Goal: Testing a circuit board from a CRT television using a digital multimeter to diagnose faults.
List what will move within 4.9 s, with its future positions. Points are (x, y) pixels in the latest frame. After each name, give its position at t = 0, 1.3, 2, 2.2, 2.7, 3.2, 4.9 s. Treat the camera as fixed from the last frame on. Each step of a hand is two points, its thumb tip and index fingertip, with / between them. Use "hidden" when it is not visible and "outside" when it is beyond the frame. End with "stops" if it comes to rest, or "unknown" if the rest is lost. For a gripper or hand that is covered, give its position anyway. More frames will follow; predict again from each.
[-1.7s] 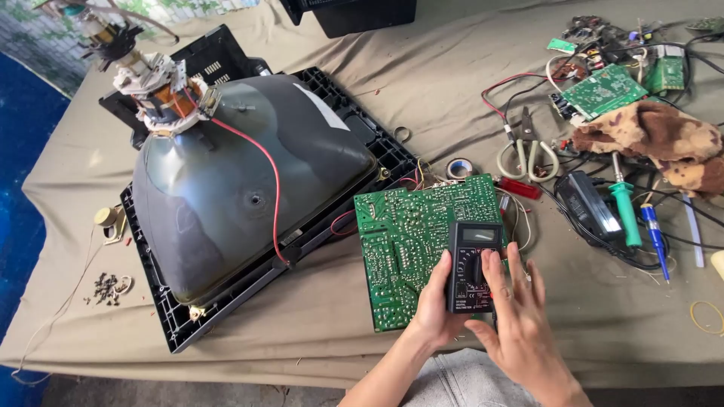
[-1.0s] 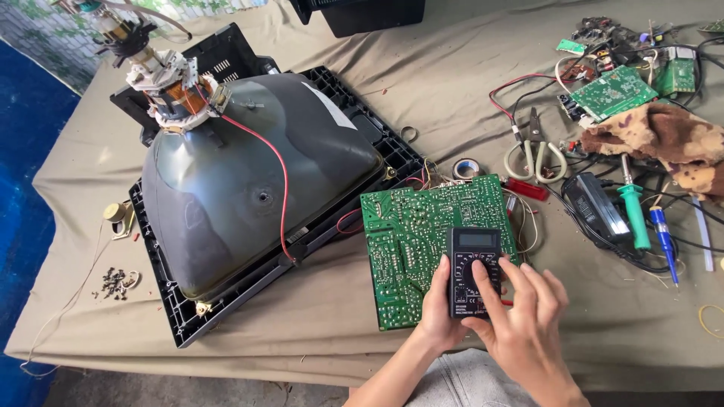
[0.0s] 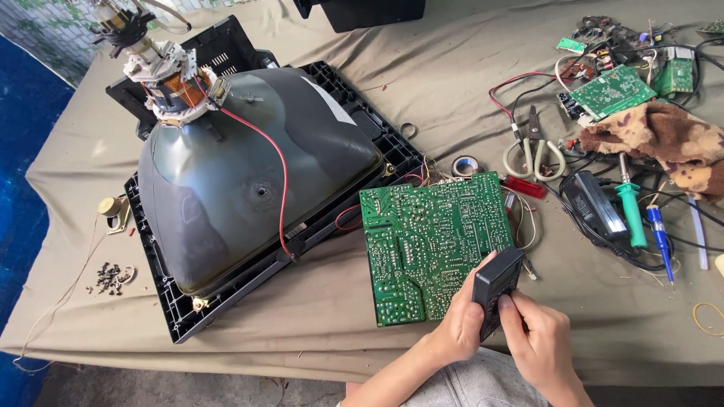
black digital multimeter: (496, 292) (551, 282) (543, 245) (561, 272) (540, 260) (538, 245) (535, 243)
left hand: (476, 308)/(491, 256) (496, 307)/(502, 256) (516, 305)/(522, 279) (509, 302)/(525, 288) (506, 298)/(524, 290) (534, 316)/(541, 283) (531, 302)/(536, 274)
right hand: (507, 302)/(509, 323) (570, 303)/(579, 297) (556, 263)/(565, 245) (578, 290)/(583, 269) (560, 275)/(561, 252) (608, 286)/(621, 254) unknown

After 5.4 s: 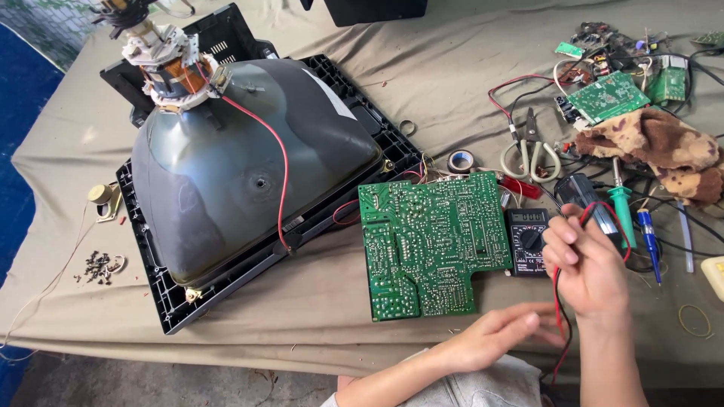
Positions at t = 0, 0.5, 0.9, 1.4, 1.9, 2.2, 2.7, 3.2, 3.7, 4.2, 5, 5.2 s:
red test probe with lead: hidden hidden (428, 310) (389, 329) (431, 351) (461, 347) (475, 353) (445, 332) (344, 285) (361, 270) (340, 299) (345, 301)
black test probe with lead: hidden hidden hidden (403, 294) (443, 308) (450, 320) (460, 321) (490, 307) (636, 301) (633, 296) (462, 254) (459, 256)
left hand: (534, 320)/(558, 308) (547, 355)/(556, 336) (448, 308)/(456, 321) (401, 297)/(432, 292) (434, 322)/(455, 303) (446, 332)/(453, 298) (463, 342)/(469, 311) (441, 316)/(441, 294) (376, 290)/(385, 284) (361, 282)/(374, 265) (365, 306)/(362, 289) (355, 326)/(347, 302)
right hand: (570, 221)/(567, 214) (575, 212)/(582, 204) (636, 230)/(642, 220) (583, 324)/(559, 323) (459, 324)/(441, 291) (458, 320)/(445, 289) (457, 321)/(456, 289) (484, 302)/(500, 264) (636, 306)/(631, 269) (662, 299)/(609, 275) (452, 244)/(440, 250) (446, 248)/(440, 251)

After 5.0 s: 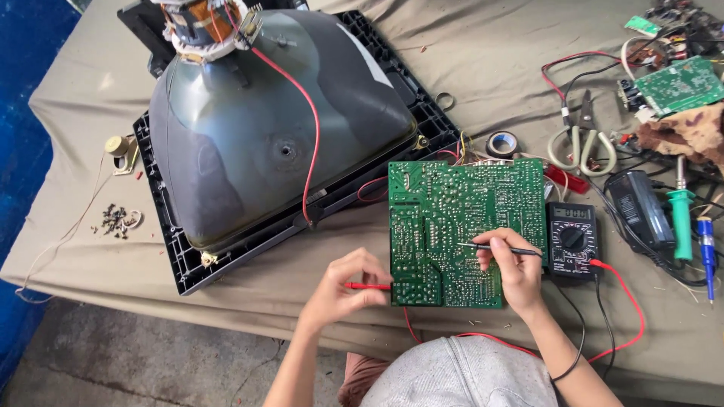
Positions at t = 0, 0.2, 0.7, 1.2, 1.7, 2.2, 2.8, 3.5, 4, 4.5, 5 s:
red test probe with lead: (365, 286) (367, 286) (368, 269) (340, 279) (377, 262) (392, 268) stops
black test probe with lead: (501, 249) (498, 251) (459, 286) (474, 288) (466, 297) stops
left hand: (393, 296)/(390, 278) (377, 313)/(370, 287) (376, 284)/(371, 268) (341, 278)/(351, 268) (372, 267)/(388, 267) (396, 263)/(404, 270) stops
right hand: (492, 238)/(475, 242) (484, 241)/(476, 243) (432, 273)/(451, 280) (447, 266)/(466, 292) (444, 271)/(461, 298) stops

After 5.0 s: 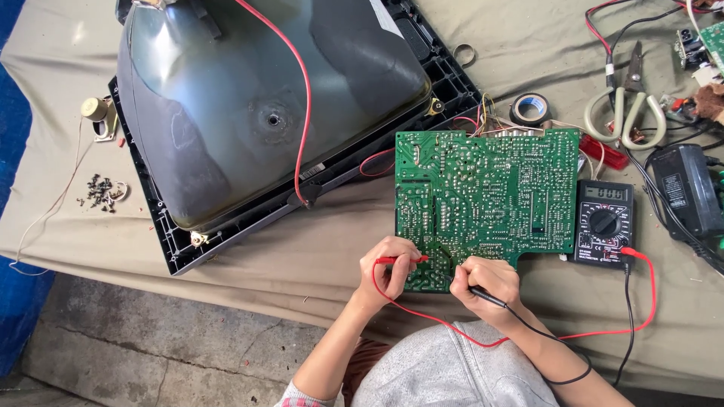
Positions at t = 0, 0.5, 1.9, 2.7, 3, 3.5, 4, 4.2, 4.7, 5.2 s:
black test probe with lead: (483, 294) (488, 290) (482, 293) (479, 300) (480, 300) (480, 301) (480, 298) (482, 296) (479, 278) (481, 280)
right hand: (458, 263)/(478, 295) (463, 264)/(481, 292) (451, 266)/(473, 293) (451, 270)/(473, 300) (454, 270)/(475, 300) (453, 269)/(476, 301) (455, 266)/(479, 299) (456, 265)/(477, 297) (454, 256)/(476, 279) (456, 256)/(477, 282)

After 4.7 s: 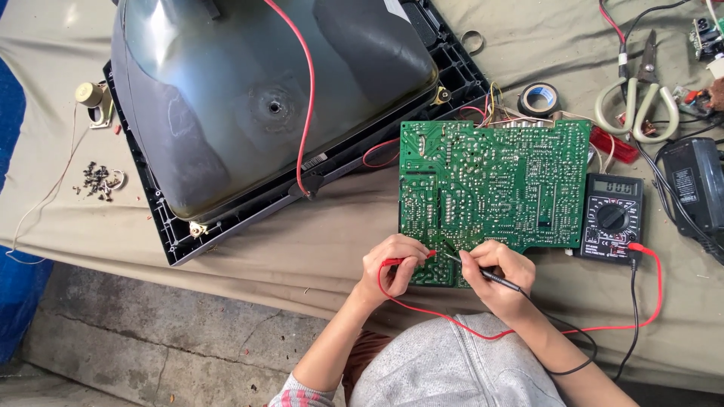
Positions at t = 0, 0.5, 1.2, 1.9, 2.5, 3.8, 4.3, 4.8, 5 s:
red test probe with lead: (409, 258) (410, 256) (408, 257) (393, 261) (393, 262) (395, 260) (395, 259) (394, 256) (398, 253)
black test probe with lead: (484, 272) (487, 275) (484, 289) (473, 279) (468, 278) (469, 278) (469, 278) (482, 274) (495, 261)
left hand: (412, 256)/(423, 259) (414, 253)/(424, 256) (413, 254)/(422, 257) (393, 259)/(407, 261) (394, 259)/(407, 261) (395, 256)/(408, 260) (395, 256)/(407, 259) (396, 251)/(407, 256) (397, 251)/(410, 254)
right hand: (459, 250)/(481, 274) (461, 251)/(482, 277) (449, 263)/(474, 290) (446, 263)/(460, 274) (440, 265)/(451, 271) (441, 263)/(455, 276) (441, 264)/(454, 276) (457, 260)/(468, 268) (472, 252)/(484, 253)

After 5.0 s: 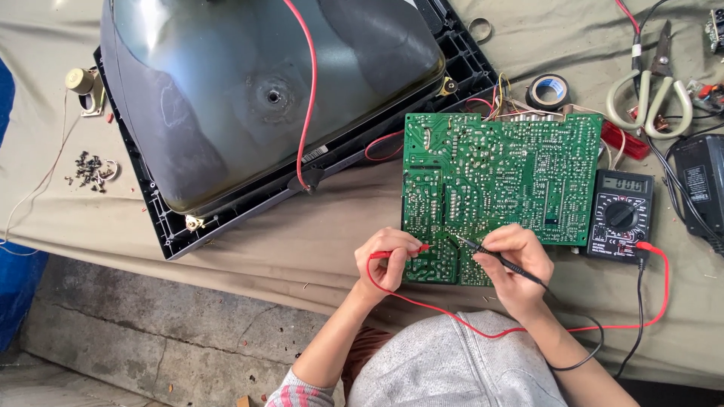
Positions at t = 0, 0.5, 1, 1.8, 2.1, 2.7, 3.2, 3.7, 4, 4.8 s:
black test probe with lead: (501, 260) (481, 263) stops
right hand: (477, 250)/(490, 251) (458, 256)/(468, 254) (458, 254)/(464, 255) (457, 254)/(460, 257) stops

